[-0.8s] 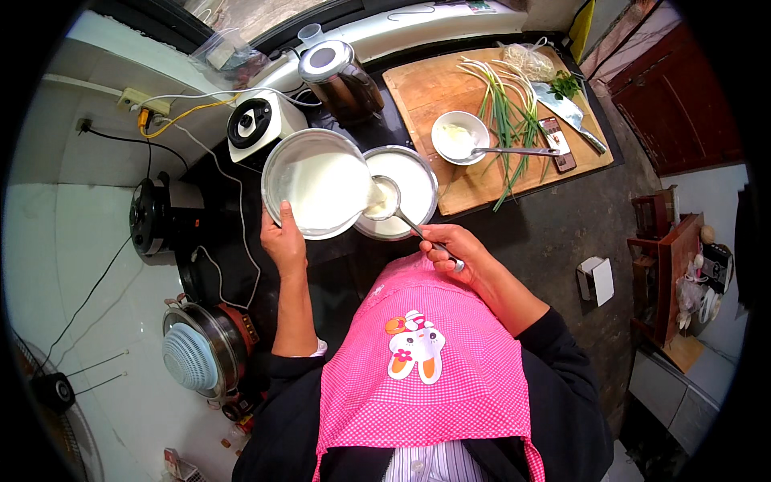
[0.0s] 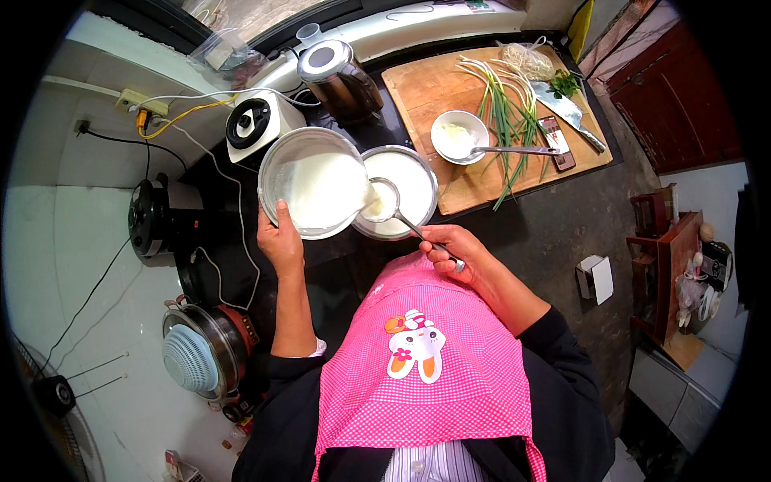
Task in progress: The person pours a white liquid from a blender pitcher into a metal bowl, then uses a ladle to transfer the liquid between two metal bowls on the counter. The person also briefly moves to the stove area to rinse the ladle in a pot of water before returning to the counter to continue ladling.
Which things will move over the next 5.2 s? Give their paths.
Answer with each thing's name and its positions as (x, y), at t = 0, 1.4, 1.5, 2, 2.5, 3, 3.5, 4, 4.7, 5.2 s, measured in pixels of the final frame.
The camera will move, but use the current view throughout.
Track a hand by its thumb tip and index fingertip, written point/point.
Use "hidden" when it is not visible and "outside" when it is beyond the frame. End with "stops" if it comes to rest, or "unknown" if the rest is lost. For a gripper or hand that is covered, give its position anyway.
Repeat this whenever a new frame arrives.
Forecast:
small metal bowl: (313, 183) (300, 205) (302, 201) (311, 189) (313, 188) (300, 195) (286, 224) stops
metal strainer ladle: (399, 214) (392, 214) (390, 215) (391, 215) (393, 216) (401, 207) (431, 203) (440, 208) stops
left hand: (282, 202)/(271, 192) (279, 229)/(278, 222) (280, 224)/(278, 218) (287, 210)/(277, 202) (289, 208)/(275, 199) (280, 219)/(279, 213) (276, 247)/(274, 244) (282, 253)/(281, 252) (282, 275)/(297, 270) (310, 289)/(326, 286)
right hand: (427, 235)/(421, 235) (427, 231)/(416, 232) (424, 232)/(414, 234) (424, 233)/(416, 234) (426, 235)/(418, 236) (439, 228)/(428, 228) (467, 221)/(454, 220) (478, 227)/(465, 224) stops

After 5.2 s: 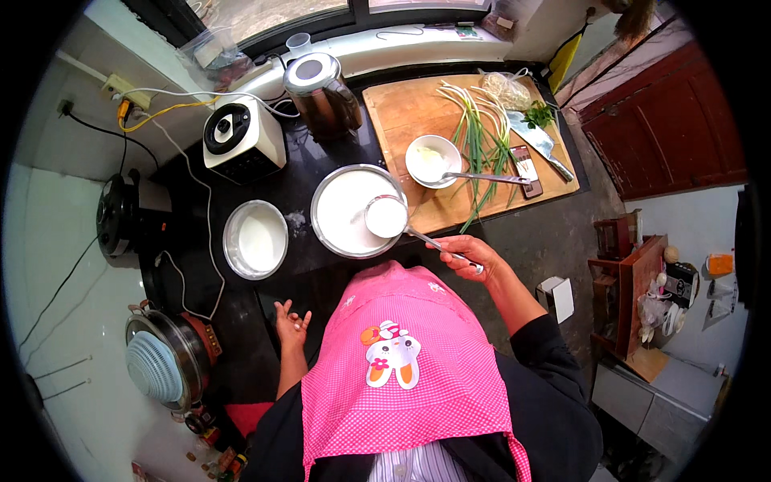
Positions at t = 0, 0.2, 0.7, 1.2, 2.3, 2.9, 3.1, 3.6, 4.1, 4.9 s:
left hand: (274, 302)/(290, 300) (277, 302)/(292, 300) (280, 301)/(295, 300) (282, 302)/(297, 301) (286, 306)/(299, 306) (287, 307)/(301, 307) (290, 308)/(303, 307) (289, 308)/(303, 309) (290, 312)/(301, 308) (290, 314)/(303, 314)

